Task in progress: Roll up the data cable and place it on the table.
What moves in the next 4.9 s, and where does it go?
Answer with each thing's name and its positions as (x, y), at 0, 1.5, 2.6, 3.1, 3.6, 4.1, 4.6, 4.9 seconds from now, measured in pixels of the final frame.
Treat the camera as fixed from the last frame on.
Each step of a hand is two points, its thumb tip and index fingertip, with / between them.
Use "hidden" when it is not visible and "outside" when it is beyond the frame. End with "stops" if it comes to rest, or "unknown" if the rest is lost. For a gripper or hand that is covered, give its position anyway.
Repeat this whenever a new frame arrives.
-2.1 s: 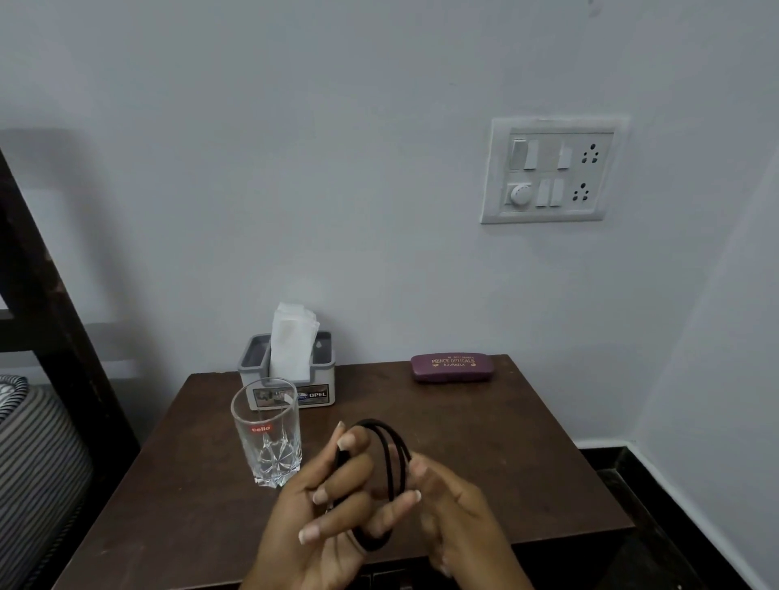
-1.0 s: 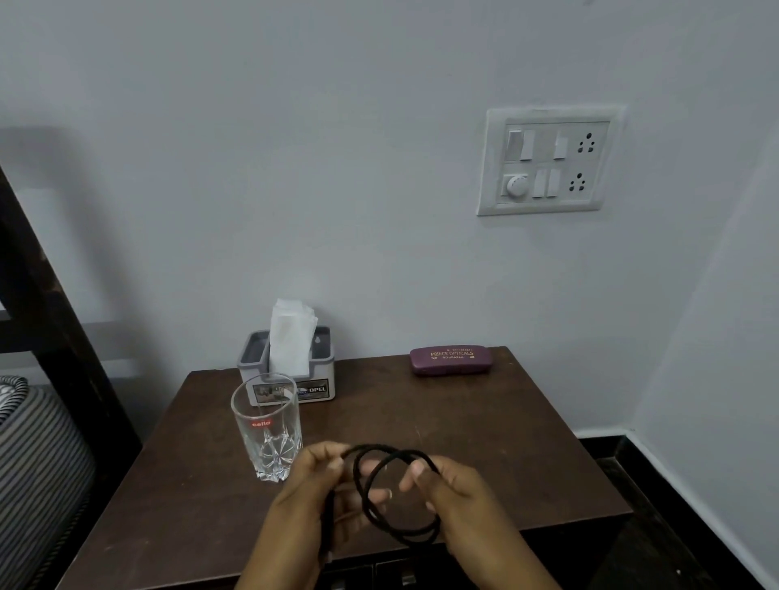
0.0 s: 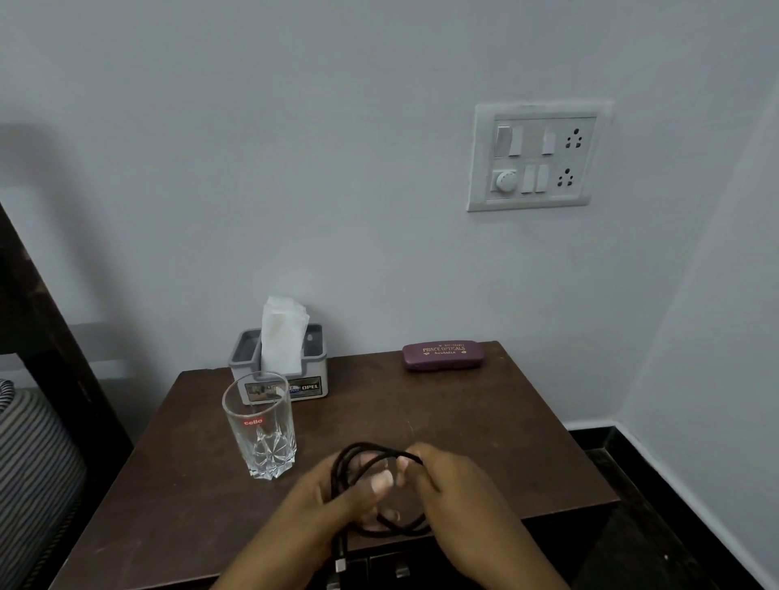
black data cable: (375, 489) (356, 458) (377, 457) (450, 502) (412, 507) (387, 527) (397, 517) (398, 506)
left hand: (395, 480)/(397, 474) (381, 444)/(380, 396) (384, 428)/(411, 400) (429, 467)/(441, 509) (420, 472)/(429, 520) (357, 485)/(399, 520) (389, 503)/(400, 486) (380, 494)/(378, 495)
right hand: (400, 448)/(398, 477) (379, 487)/(382, 479) outside/(398, 551) (435, 484)/(446, 473) (419, 462)/(422, 481) (428, 457)/(423, 478) (439, 459)/(421, 479) (435, 465)/(421, 481)

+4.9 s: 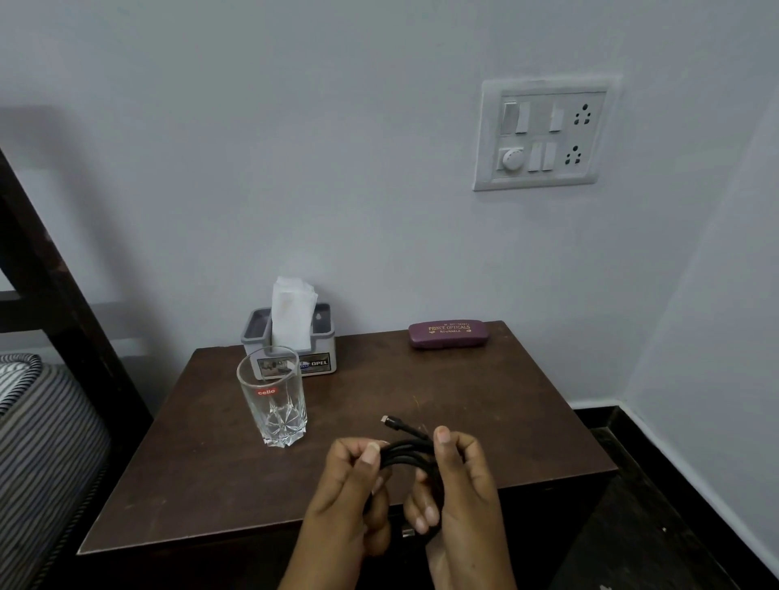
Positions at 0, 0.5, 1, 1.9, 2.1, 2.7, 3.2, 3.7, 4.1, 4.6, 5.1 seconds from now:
black data cable: (404, 465) (391, 480) (393, 471) (404, 463) (401, 460) (395, 467) (398, 458) (417, 462) (399, 468) (402, 455) (397, 459)
left hand: (387, 453)/(385, 455) (343, 448)/(360, 451) (350, 429)/(364, 436) (366, 432)/(373, 445) (359, 428)/(363, 442) (353, 440)/(360, 439) (363, 439)/(370, 436) (379, 436)/(381, 431) (354, 437)/(364, 435) (374, 445)/(384, 439) (370, 428)/(367, 433)
right hand: (438, 428)/(425, 444) (420, 451)/(414, 447) (409, 447)/(404, 430) (408, 459)/(400, 426) (453, 452)/(425, 407) (435, 458)/(403, 419) (396, 475)/(421, 453) (393, 453)/(380, 453) (410, 429)/(377, 425) (403, 448)/(389, 433) (406, 442)/(389, 432)

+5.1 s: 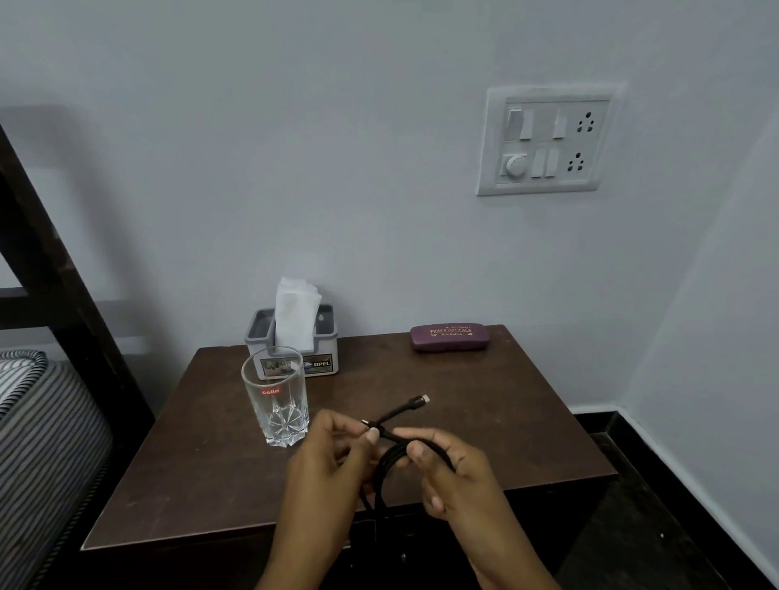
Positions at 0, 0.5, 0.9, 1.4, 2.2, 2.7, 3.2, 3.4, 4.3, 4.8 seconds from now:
black data cable: (399, 460) (413, 451) (418, 464) (407, 466) (393, 461) (409, 458) (408, 469) (410, 471) (423, 460) (417, 469)
left hand: (373, 429)/(370, 433) (393, 436)/(394, 442) (416, 450)/(421, 431) (398, 456)/(415, 441) (377, 430)/(385, 455) (393, 452)/(404, 466) (387, 447)/(403, 442) (377, 461)/(407, 455) (379, 474)/(380, 456) (375, 447)/(408, 465)
right hand: (409, 443)/(392, 433) (407, 444)/(388, 453) (434, 418)/(412, 432) (405, 433)/(387, 453) (392, 533)/(398, 444) (404, 468)/(418, 458) (426, 446)/(423, 438) (429, 445)/(412, 428) (433, 438)/(419, 417) (426, 443)/(413, 418)

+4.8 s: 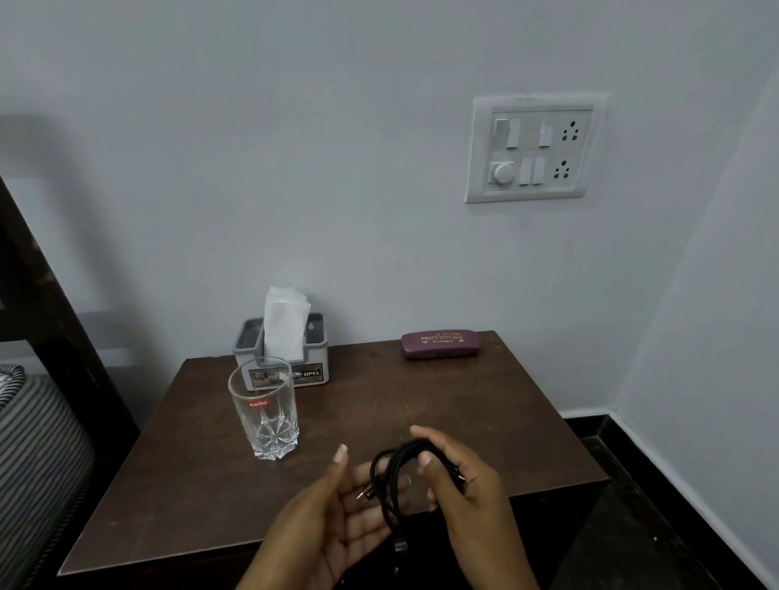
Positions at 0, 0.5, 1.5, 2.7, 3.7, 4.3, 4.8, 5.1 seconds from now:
black data cable: (408, 480) (406, 482) (410, 424) (402, 426) (396, 429) (395, 430) (398, 431) (403, 432)
left hand: (365, 459)/(399, 477) (398, 476)/(411, 453) (397, 413)/(400, 403) (420, 442)/(385, 384) (381, 425)/(373, 387) (378, 425)/(380, 392) (382, 423)/(382, 406) (389, 428)/(379, 421)
right hand: (417, 454)/(403, 429) (414, 451)/(394, 445) (415, 402)/(409, 394) (418, 429)/(420, 391) (421, 445)/(407, 430) (409, 443)/(398, 429) (405, 461)/(422, 401) (413, 453)/(427, 400)

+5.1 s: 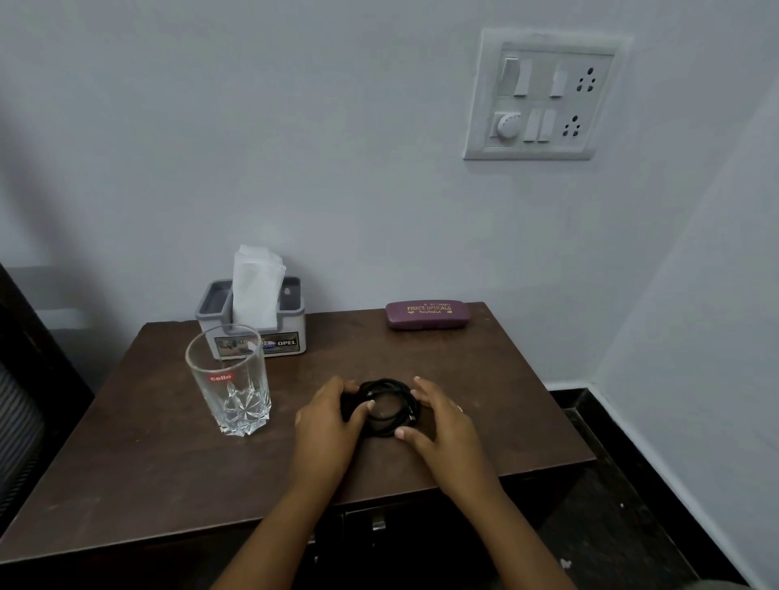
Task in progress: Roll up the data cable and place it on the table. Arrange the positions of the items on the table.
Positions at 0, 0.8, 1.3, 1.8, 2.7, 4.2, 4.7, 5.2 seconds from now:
clear drinking glass: (231, 382) (231, 382) (231, 382) (231, 382) (234, 378) (224, 398) stops
left hand: (370, 404)/(360, 395) (366, 392)/(372, 373) (368, 402)/(367, 376) (371, 393)/(377, 376) (274, 411)/(236, 373) (162, 323)/(217, 318) (269, 298)/(305, 271) (375, 283)/(386, 306)
right hand: (395, 430)/(412, 374) (401, 429)/(394, 391) (412, 421)/(398, 412) (420, 419)/(397, 402) (265, 419)/(272, 372) (294, 370)/(288, 326) (433, 312)/(430, 273) (459, 305)/(464, 301)

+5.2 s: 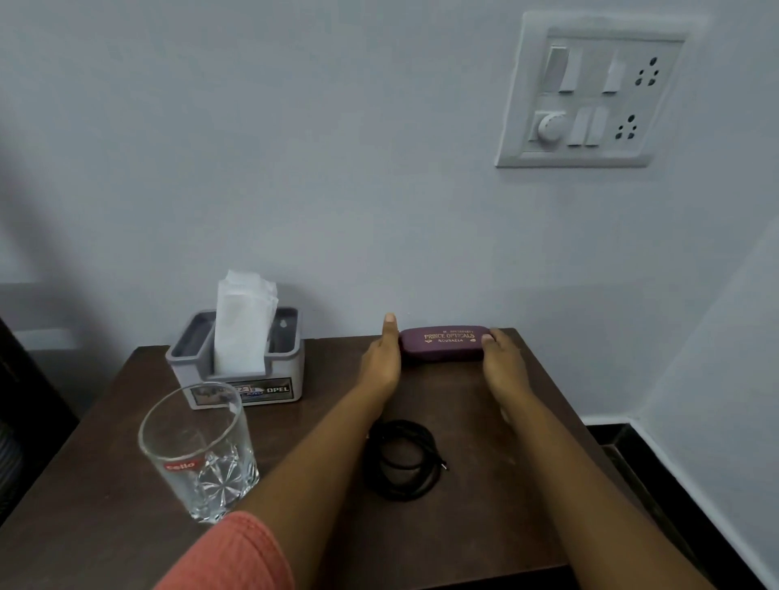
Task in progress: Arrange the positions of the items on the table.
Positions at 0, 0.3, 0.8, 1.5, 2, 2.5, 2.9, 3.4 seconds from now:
purple glasses case: (444, 343) (422, 350) (387, 364) stops
left hand: (391, 309)/(403, 334) (367, 318)/(382, 340) (325, 338)/(338, 355) (390, 435)/(387, 411) (86, 393)/(152, 375) (96, 377)/(169, 360) (78, 517)/(191, 452) unknown
right hand: (489, 335)/(493, 328) (469, 342)/(470, 334) (434, 356)/(436, 342) (411, 470)/(406, 428) (297, 375)/(310, 358) (280, 364)/(285, 362) (246, 463)/(240, 442) (238, 475)/(232, 451)

